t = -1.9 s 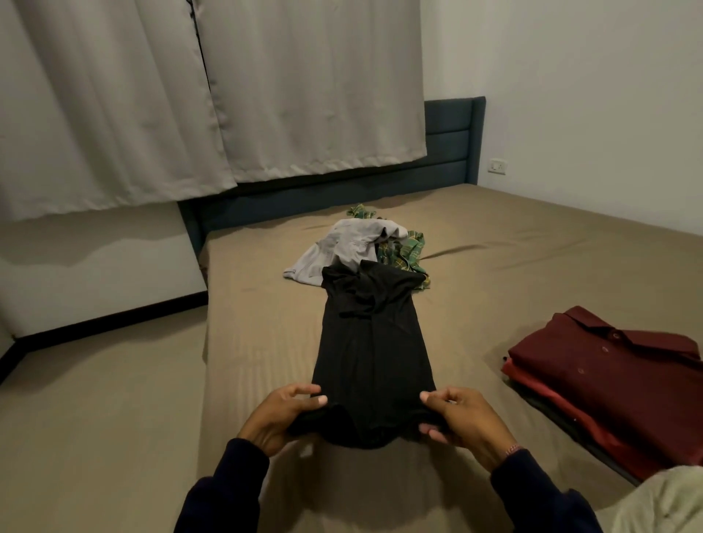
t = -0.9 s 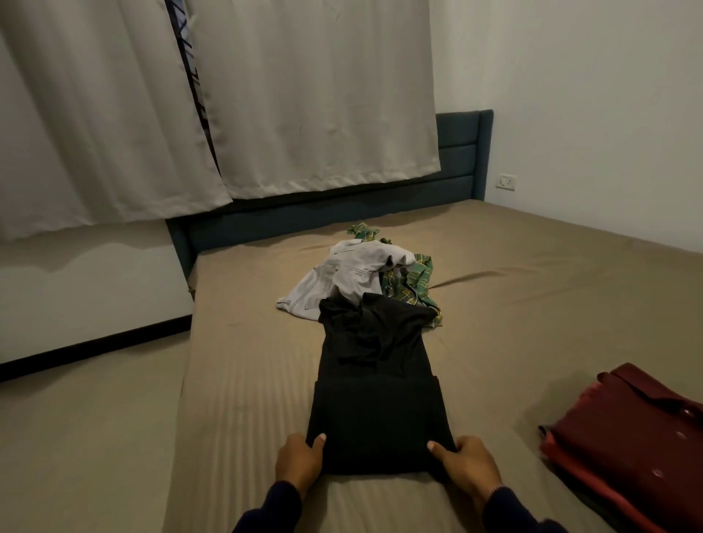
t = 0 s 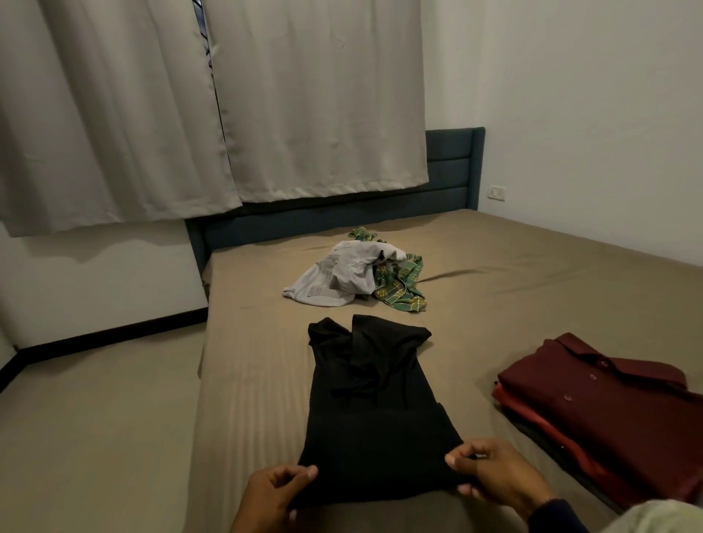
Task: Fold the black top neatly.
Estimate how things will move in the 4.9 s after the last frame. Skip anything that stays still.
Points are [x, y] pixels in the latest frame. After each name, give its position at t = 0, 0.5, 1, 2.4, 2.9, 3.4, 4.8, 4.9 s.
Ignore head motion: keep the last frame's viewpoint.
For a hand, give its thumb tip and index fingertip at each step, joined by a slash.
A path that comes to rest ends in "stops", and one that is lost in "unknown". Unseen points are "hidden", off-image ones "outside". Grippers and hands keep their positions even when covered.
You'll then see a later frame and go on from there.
black zip-collar top: [376, 412] [375, 370] [370, 345] [365, 351] [339, 300] [377, 381] [355, 384] [354, 385]
left hand: [318, 477]/[316, 482] [312, 362]/[316, 363] [314, 311]/[319, 319] [338, 330]/[331, 328] [394, 281]/[393, 276] [363, 352]/[363, 357] [381, 403]/[367, 407] [380, 405]/[366, 408]
right hand: [449, 461]/[448, 465] [436, 361]/[435, 369] [413, 308]/[415, 316] [349, 335]/[363, 323] unknown

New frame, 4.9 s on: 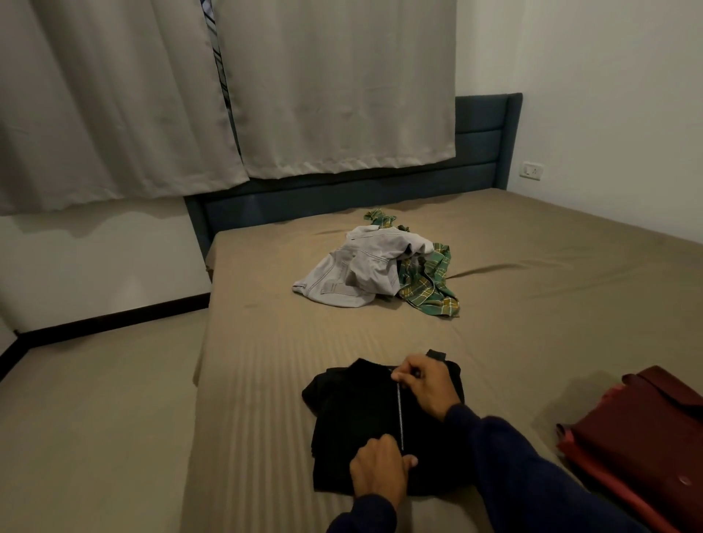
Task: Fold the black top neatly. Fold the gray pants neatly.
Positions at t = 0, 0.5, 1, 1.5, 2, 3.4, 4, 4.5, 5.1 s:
black zip-collar top: [382, 423] [391, 423] [395, 421] [401, 420] [401, 421] outside outside [675, 386] [675, 386]
left hand: [415, 452]/[397, 453] [380, 407]/[366, 428] [339, 376]/[331, 393] [337, 364]/[347, 373] [338, 360]/[327, 386] [658, 362]/[661, 366] [617, 363]/[600, 359] [426, 303]/[422, 304] [379, 271]/[378, 260]
right hand: [396, 377]/[403, 381] [418, 360]/[419, 348] [437, 365]/[445, 376] [454, 367]/[448, 379] [431, 383]/[457, 400] outside outside [465, 332]/[469, 321] [395, 249]/[410, 238]

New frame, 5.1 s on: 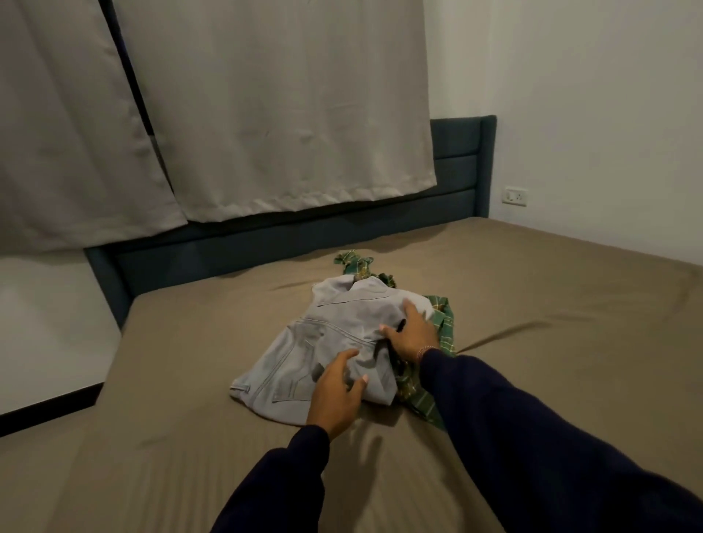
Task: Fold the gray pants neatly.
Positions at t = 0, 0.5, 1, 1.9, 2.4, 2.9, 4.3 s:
gray pants: [335, 346] [363, 414] outside outside outside outside outside
left hand: [363, 374]/[359, 352] [337, 397]/[296, 407] outside outside/[16, 402] unknown

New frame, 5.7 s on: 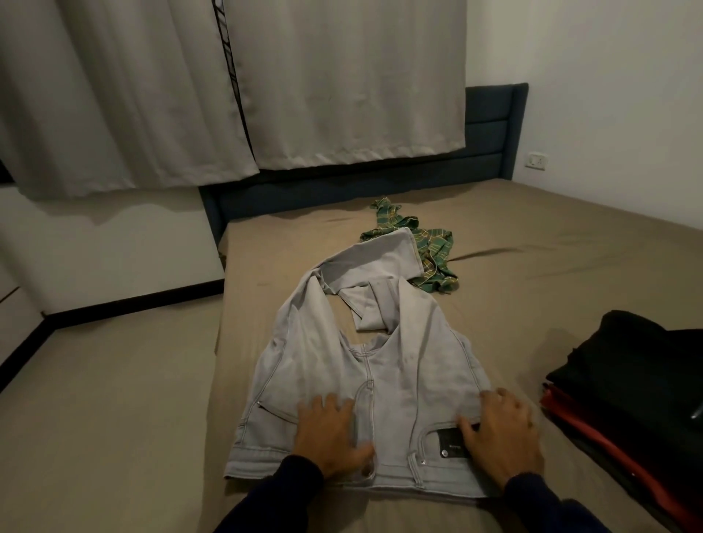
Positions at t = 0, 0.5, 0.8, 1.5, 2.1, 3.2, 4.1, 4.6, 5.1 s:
gray pants: [368, 368] [351, 362] [317, 335] [315, 343] [317, 341] [370, 365] [354, 290] [341, 178] [379, 101]
left hand: [373, 442]/[352, 400] [379, 425]/[372, 396] [254, 372]/[298, 371] [250, 397]/[247, 409] [266, 397]/[236, 411] [273, 370]/[243, 380] [250, 238]/[239, 253] outside outside
right hand: [452, 410]/[479, 405] [402, 363]/[398, 351] [271, 364]/[269, 372] [267, 427]/[290, 407] [315, 394]/[322, 398] [406, 402]/[428, 411] [419, 264]/[414, 270] [360, 39]/[367, 19] outside

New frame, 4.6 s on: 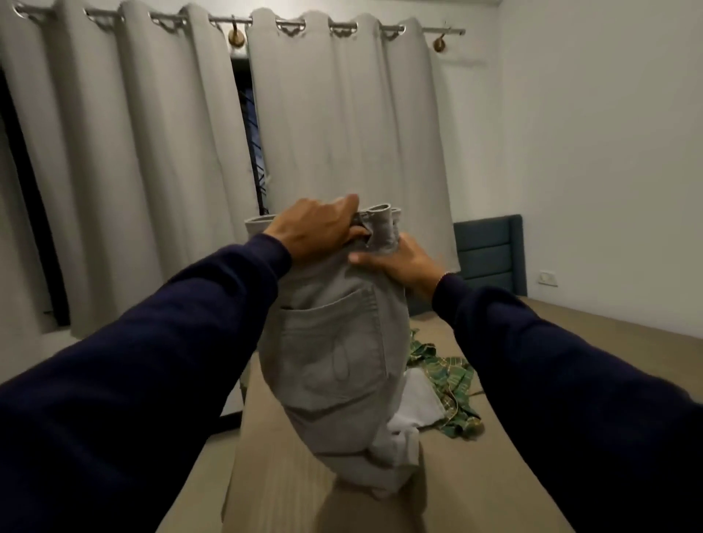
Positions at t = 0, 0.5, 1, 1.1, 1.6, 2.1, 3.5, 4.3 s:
gray pants: [341, 357] [366, 301] [379, 218] [391, 210] [384, 232] [358, 346] [405, 424] [420, 495]
left hand: [368, 222]/[343, 207] [315, 180]/[320, 184] outside/[255, 11] outside outside/[266, 20] [302, 152]/[297, 147] [246, 478]/[248, 484] [342, 525]/[315, 498]
right hand: [350, 258]/[357, 238] [379, 132]/[387, 131] [410, 27]/[416, 48] outside/[419, 30] [424, 37]/[416, 72] [406, 306]/[392, 304] [459, 352]/[465, 337] outside

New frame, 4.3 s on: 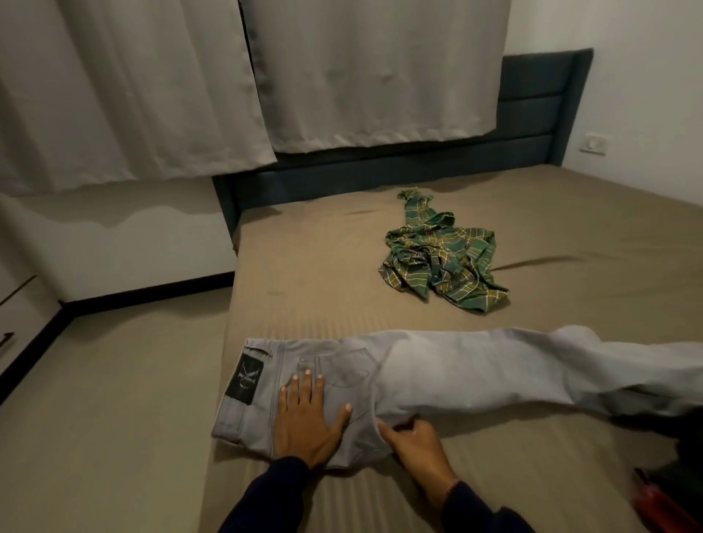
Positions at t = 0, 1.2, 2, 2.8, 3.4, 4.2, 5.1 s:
gray pants: [439, 379] [453, 374] [463, 375] [484, 373] [502, 370] [507, 361] [506, 372]
left hand: [350, 403]/[317, 371] [360, 391]/[336, 358] [365, 364]/[338, 361] [558, 406]/[539, 362] [552, 416]/[524, 389] [544, 380]/[533, 369] [539, 404]/[518, 359]
right hand: [368, 422]/[380, 412] [543, 350]/[546, 371] [688, 348]/outside outside outside outside outside

